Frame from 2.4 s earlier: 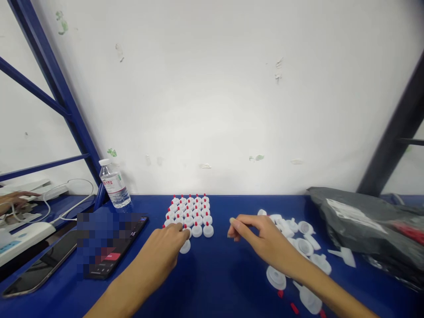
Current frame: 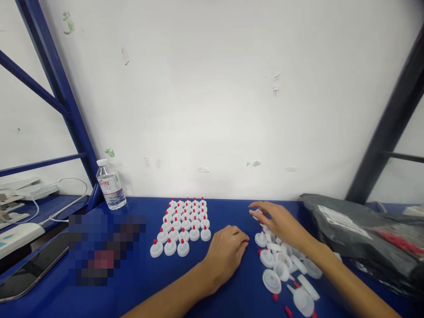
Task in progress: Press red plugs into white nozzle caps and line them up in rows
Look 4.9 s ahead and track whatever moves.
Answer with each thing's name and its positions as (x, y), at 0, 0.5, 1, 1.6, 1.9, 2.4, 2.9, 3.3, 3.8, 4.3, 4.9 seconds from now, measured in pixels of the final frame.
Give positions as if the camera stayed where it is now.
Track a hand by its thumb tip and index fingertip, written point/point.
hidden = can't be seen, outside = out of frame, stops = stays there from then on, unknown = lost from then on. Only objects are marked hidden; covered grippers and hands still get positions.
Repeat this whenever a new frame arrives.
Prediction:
white nozzle cap: (257, 215) (247, 217) (235, 230) (234, 237) (234, 239) (233, 236) (228, 242) (204, 250) (198, 245) stops
small red plug: (247, 241) (238, 239) (228, 237) (227, 241) (228, 243) (228, 240) (223, 239) (204, 240) (200, 238) (196, 237) (196, 237)
left hand: (246, 243)/(251, 241) (234, 248)/(238, 245) (230, 238)/(234, 235) (229, 241)/(235, 240) (228, 244)/(235, 242) (229, 241)/(234, 239) (223, 239)/(227, 243) (204, 243)/(208, 249) (211, 241)/(215, 244) (249, 292)/(252, 256) (246, 290)/(254, 258)
right hand: (253, 212)/(249, 209) (244, 214)/(240, 212) (236, 230)/(231, 225) (237, 243)/(230, 232) (235, 245)/(231, 236) (235, 239)/(231, 234) (244, 213)/(237, 213) (246, 213)/(239, 214) (257, 202)/(251, 204) (261, 215)/(258, 214) (261, 218)/(262, 223)

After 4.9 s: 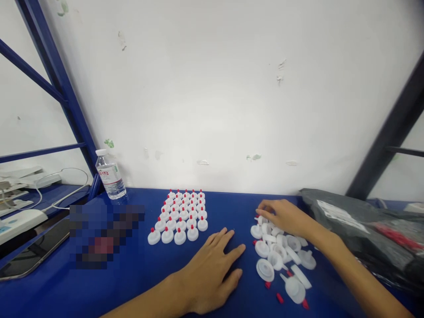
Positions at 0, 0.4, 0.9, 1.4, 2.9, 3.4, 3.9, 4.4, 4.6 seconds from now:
white nozzle cap: hidden (261, 220) (260, 220) (254, 212) (235, 231) (231, 226) (234, 222) (233, 222) (228, 226)
small red plug: (254, 242) (254, 242) (251, 247) (247, 253) (230, 221) (227, 217) (229, 215) (221, 219) (218, 220)
left hand: (239, 277)/(248, 247) (239, 273)/(247, 248) (248, 252)/(262, 241) (248, 256)/(250, 254) (231, 218)/(232, 217) (228, 214)/(228, 211) (229, 214)/(231, 210) stops
right hand: (258, 210)/(259, 215) (256, 215)/(257, 219) (260, 218)/(261, 219) (255, 210)/(256, 210) (239, 235)/(236, 231) (232, 233)/(232, 215) (233, 230)/(235, 209) (233, 229)/(238, 210) (232, 230)/(233, 203)

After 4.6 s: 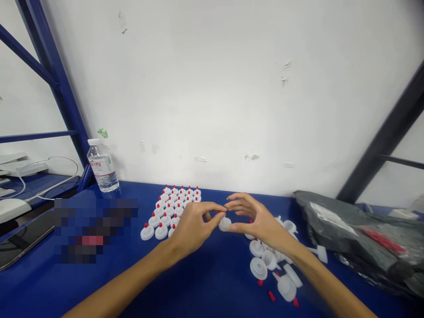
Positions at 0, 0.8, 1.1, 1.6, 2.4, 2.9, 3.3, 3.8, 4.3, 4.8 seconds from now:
white nozzle cap: (225, 224) (204, 234) (200, 232) stops
small red plug: (214, 219) (202, 224) hidden hidden (198, 222) stops
white nozzle cap: (251, 231) (251, 231) (251, 231) (251, 231) (251, 231) (251, 231) (250, 230) (248, 210) (264, 193) (241, 226)
left hand: (224, 214)/(228, 212) (203, 226)/(206, 235) (197, 225)/(201, 232) (196, 223)/(202, 226) (235, 255)/(235, 260) (237, 260)/(238, 263) (237, 260)/(237, 264) (237, 243)/(241, 245) (252, 222)/(255, 224) (241, 245)/(251, 243)
right hand: (229, 228)/(231, 202) (239, 205)/(238, 194) (240, 204)/(238, 195) (239, 205)/(236, 200) (253, 201)/(251, 205) (247, 208)/(249, 215) (246, 223)/(252, 227) (251, 207)/(247, 207) (271, 191)/(260, 188) (248, 198)/(247, 194)

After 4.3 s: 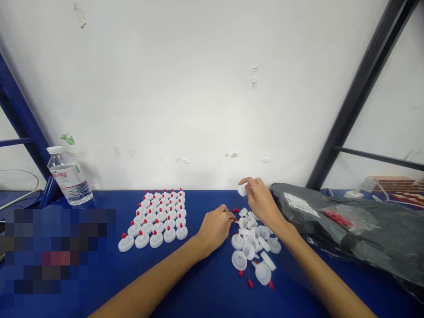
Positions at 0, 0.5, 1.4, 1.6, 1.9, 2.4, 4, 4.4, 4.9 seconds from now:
white nozzle cap: (242, 189) (222, 224) (221, 217) (221, 223) (222, 222) (216, 217) (180, 246) (150, 255) (113, 266)
small red plug: hidden (227, 237) (210, 216) (211, 220) (211, 219) (210, 218) (170, 245) (142, 251) (110, 258)
left hand: (233, 218)/(236, 219) (222, 242)/(231, 239) (211, 219)/(216, 216) (213, 221)/(219, 218) (215, 227)/(224, 226) (211, 221)/(217, 218) (170, 245)/(175, 248) unknown
right hand: (248, 187)/(239, 185) (227, 196)/(227, 192) (217, 219)/(222, 219) (215, 227)/(221, 224) (214, 233)/(220, 226) (216, 227)/(213, 210) (222, 199)/(216, 199) (212, 212)/(208, 213) (225, 199)/(225, 206)

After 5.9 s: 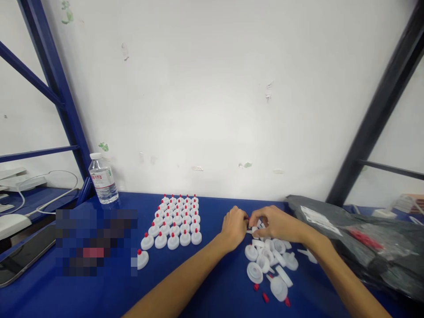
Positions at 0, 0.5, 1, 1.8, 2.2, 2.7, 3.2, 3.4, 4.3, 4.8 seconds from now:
white nozzle cap: (255, 231) (246, 232) (231, 222) (229, 220) (228, 217) (204, 227) (160, 256) stops
small red plug: (243, 223) (239, 225) (221, 219) (222, 222) (222, 217) (201, 219) (167, 239) (157, 245) stops
left hand: (247, 219)/(249, 221) (236, 227)/(242, 228) (222, 217)/(222, 217) (220, 222)/(227, 220) (219, 220)/(226, 216) (200, 224)/(204, 220) (157, 248)/(161, 249) (154, 247)/(160, 244) (244, 231)/(249, 232) (248, 236)/(251, 237)
right hand: (255, 235)/(253, 230) (251, 232)/(246, 227) (234, 223)/(232, 216) (232, 217)/(226, 214) (233, 212)/(225, 211) (236, 203)/(227, 208) (234, 207)/(227, 210) (235, 207)/(229, 210) (252, 220)/(255, 218) (247, 208)/(250, 208)

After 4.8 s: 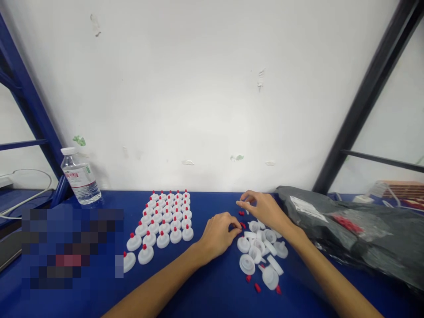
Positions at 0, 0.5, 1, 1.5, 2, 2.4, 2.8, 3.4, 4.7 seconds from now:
white nozzle cap: (252, 202) (232, 204) (228, 206) (227, 211) (226, 213) (226, 211) (180, 246) (164, 253) (162, 252)
small red plug: (241, 229) (225, 219) (218, 208) (220, 212) (219, 212) hidden hidden hidden (162, 244)
left hand: (240, 229)/(243, 230) (226, 219)/(228, 220) (219, 210)/(219, 207) (219, 212)/(223, 210) (214, 212)/(224, 211) (217, 210)/(225, 205) (176, 239)/(185, 242) (154, 246)/(169, 244) (244, 224)/(246, 225)
right hand: (239, 201)/(242, 202) (233, 203)/(228, 199) (232, 204)/(225, 201) (230, 216)/(225, 206) (226, 217)/(221, 207) (227, 212)/(218, 203) (237, 195)/(226, 189) (238, 192)/(229, 190) (246, 219)/(252, 219)

